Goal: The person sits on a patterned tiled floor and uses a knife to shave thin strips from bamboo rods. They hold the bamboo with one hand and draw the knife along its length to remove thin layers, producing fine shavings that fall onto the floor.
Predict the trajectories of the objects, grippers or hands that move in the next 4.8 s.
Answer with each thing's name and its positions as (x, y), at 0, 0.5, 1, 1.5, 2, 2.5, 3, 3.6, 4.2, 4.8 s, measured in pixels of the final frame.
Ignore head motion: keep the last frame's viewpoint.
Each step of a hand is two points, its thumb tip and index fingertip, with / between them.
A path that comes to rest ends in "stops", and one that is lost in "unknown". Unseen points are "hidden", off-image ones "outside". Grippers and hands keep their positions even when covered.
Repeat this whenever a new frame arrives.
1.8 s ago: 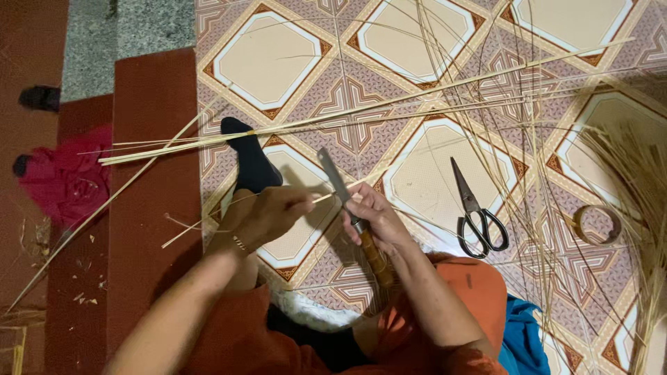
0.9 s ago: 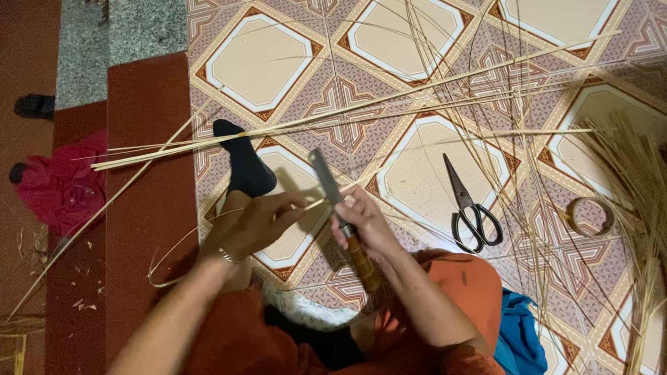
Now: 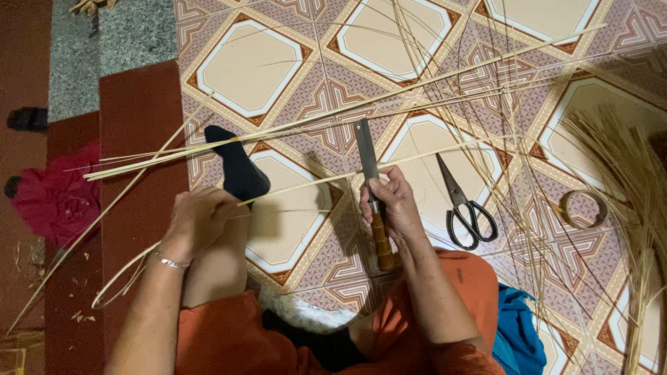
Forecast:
wooden-handled knife: (374, 195) (345, 218) (366, 203) (352, 211) (357, 209) (385, 193) (409, 186) (458, 174) (333, 229) (351, 216)
long flat bamboo strip: (307, 184) (312, 203) (294, 197) (292, 205) (289, 207) (254, 204) (230, 209) (175, 215) (314, 206) (321, 211)
left hand: (236, 204)/(239, 201) (299, 211)/(298, 207) (252, 215)/(252, 215) (275, 221)/(276, 212) (279, 211)/(277, 210) (241, 214)/(243, 212) (215, 214)/(219, 216) (206, 205)/(208, 198) (308, 215)/(312, 211) (308, 222)/(305, 220)
right hand: (373, 180)/(373, 173) (341, 202)/(341, 194) (363, 187)/(363, 183) (346, 196)/(348, 191) (353, 191)/(353, 188) (383, 178)/(386, 172) (410, 171)/(414, 165) (467, 156)/(467, 151) (327, 215)/(321, 201) (349, 205)/(350, 205)

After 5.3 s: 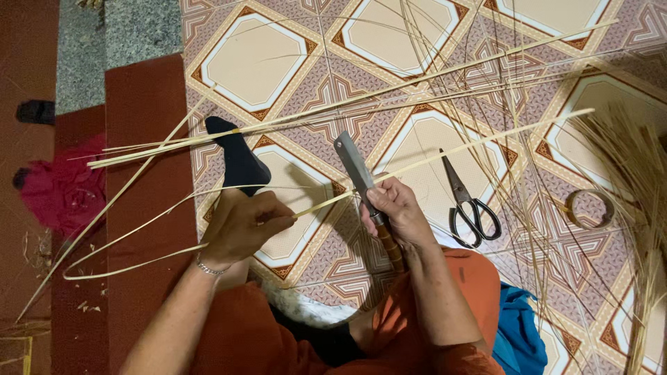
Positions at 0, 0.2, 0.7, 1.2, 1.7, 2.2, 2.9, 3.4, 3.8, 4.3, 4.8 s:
wooden-handled knife: (372, 205) (382, 199) (394, 193) (392, 193) (350, 214) (369, 206) (405, 187) (422, 182) (350, 217) (383, 195) (423, 180)
long flat bamboo strip: (323, 204) (311, 207) (290, 207) (273, 218) (291, 221) (283, 226) (240, 229) (211, 224) (259, 224) (254, 220) (214, 223)
left hand: (290, 221)/(284, 220) (283, 223)/(279, 223) (258, 223)/(258, 222) (269, 231)/(272, 218) (304, 222)/(307, 217) (297, 227)/(299, 227) (264, 229)/(264, 229) (238, 211)/(243, 206) (284, 217)/(283, 217) (273, 223)/(269, 228) (254, 210)/(254, 207)
right hand: (373, 189)/(374, 193) (381, 185)/(379, 188) (396, 180)/(394, 183) (391, 178)/(388, 181) (349, 199)/(350, 202) (371, 190)/(371, 194) (404, 173)/(405, 179) (422, 166)/(414, 159) (340, 202)/(336, 196) (377, 182)/(374, 181) (423, 158)/(415, 147)

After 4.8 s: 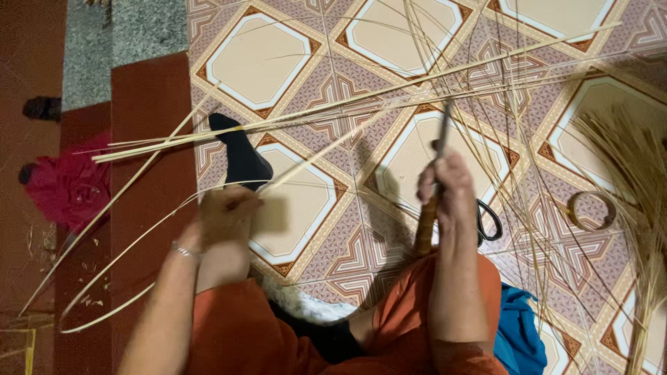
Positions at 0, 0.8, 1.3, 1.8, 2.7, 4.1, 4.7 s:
wooden-handled knife: (435, 179) (479, 169) (368, 200) (385, 193) (355, 209) (371, 198) (358, 206)
long flat bamboo strip: (224, 214) (417, 156) (328, 177) (327, 180) (334, 178) (294, 212) (273, 229)
left hand: (263, 203)/(264, 200) (245, 211)/(249, 213) (296, 201)/(298, 202) (289, 202)/(293, 198) (300, 198)/(301, 194) (284, 218)/(285, 225) (302, 222)/(301, 228)
right hand: (435, 157)/(427, 146) (486, 147)/(489, 141) (361, 183)/(352, 167) (378, 172)/(376, 169) (348, 192)/(338, 177) (365, 181)/(367, 185) (354, 191)/(358, 191)

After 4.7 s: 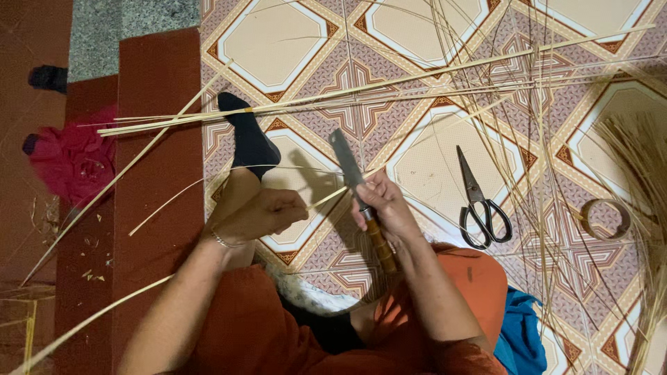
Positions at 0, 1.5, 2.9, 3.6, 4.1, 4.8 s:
wooden-handled knife: (363, 202) (350, 211) (380, 185) (350, 207) (361, 199) (379, 190)
long flat bamboo strip: (276, 223) (297, 213) (319, 195) (318, 205) (293, 218) (257, 220)
left hand: (305, 216)/(304, 222) (311, 209)/(309, 215) (267, 221)/(265, 224) (303, 214)/(306, 208) (306, 217)/(303, 219) (268, 221)/(262, 224)
right hand: (359, 186)/(363, 187) (345, 192)/(348, 192) (383, 172)/(385, 175) (351, 191)/(349, 193) (360, 185)/(362, 188) (379, 175)/(380, 177)

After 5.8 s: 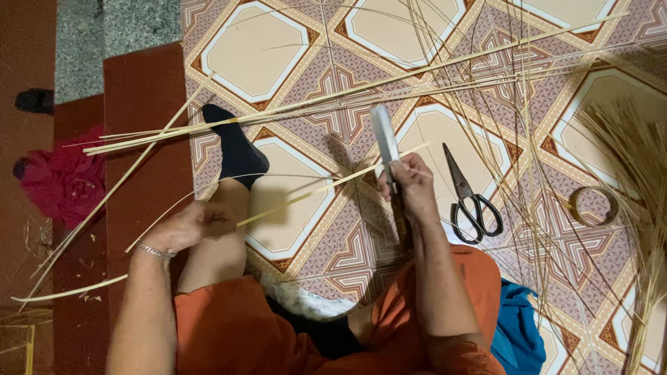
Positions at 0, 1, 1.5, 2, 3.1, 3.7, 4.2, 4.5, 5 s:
wooden-handled knife: (392, 177) (337, 241) (361, 245) (357, 228) (392, 201) (379, 204) (381, 203) (376, 211) (362, 226)
long flat bamboo strip: (227, 227) (196, 144) (539, 58) (555, 211) hidden hidden hidden hidden hidden
thin curved bamboo strip: (310, 176) (310, 176) (310, 176) (310, 176) (330, 159) (259, 167) (232, 180) (292, 196) (205, 172)
left hand: (233, 230)/(234, 231) (187, 164)/(204, 143) (549, 76)/(552, 75) (538, 182)/(579, 177) (307, 159)/(301, 140) (253, 170)/(252, 176) (199, 188)/(191, 174) (314, 196)/(311, 200) (213, 168)/(220, 166)
right hand: (394, 161)/(393, 164) (329, 223)/(317, 219) (337, 222)/(335, 232) (346, 216)/(342, 228) (409, 172)/(379, 171) (391, 173)/(367, 185) (396, 174)/(367, 173) (385, 183)/(353, 185) (352, 208)/(337, 199)

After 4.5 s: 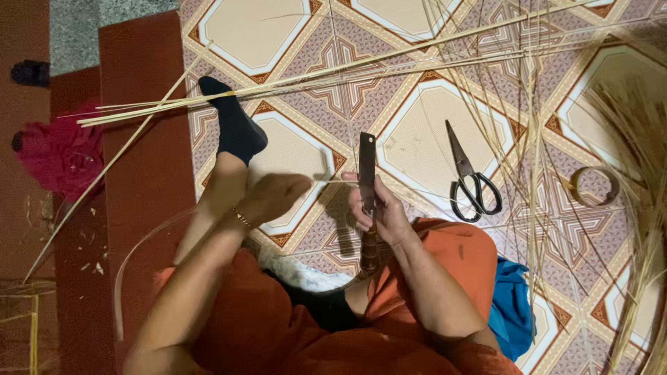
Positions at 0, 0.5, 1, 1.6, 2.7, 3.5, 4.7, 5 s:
wooden-handled knife: (368, 203) (354, 217) (355, 213) (335, 212) (352, 203) (355, 200) (342, 212) (348, 205)
thin curved bamboo strip: (281, 185) (189, 159) (244, 179) (278, 202) (265, 204) (262, 206) (223, 217) (215, 221)
left hand: (306, 185)/(303, 188) (200, 154)/(206, 153) (260, 175)/(258, 178) (298, 192)/(295, 197) (259, 215)/(264, 204) (283, 207)/(285, 204) (296, 202)/(301, 192) (301, 198)/(303, 196)
right hand: (379, 174)/(345, 175) (344, 198)/(331, 188) (346, 201)/(340, 184) (325, 193)/(330, 191) (344, 183)/(347, 176) (348, 184)/(349, 178) (335, 192)/(336, 186) (343, 187)/(345, 181)

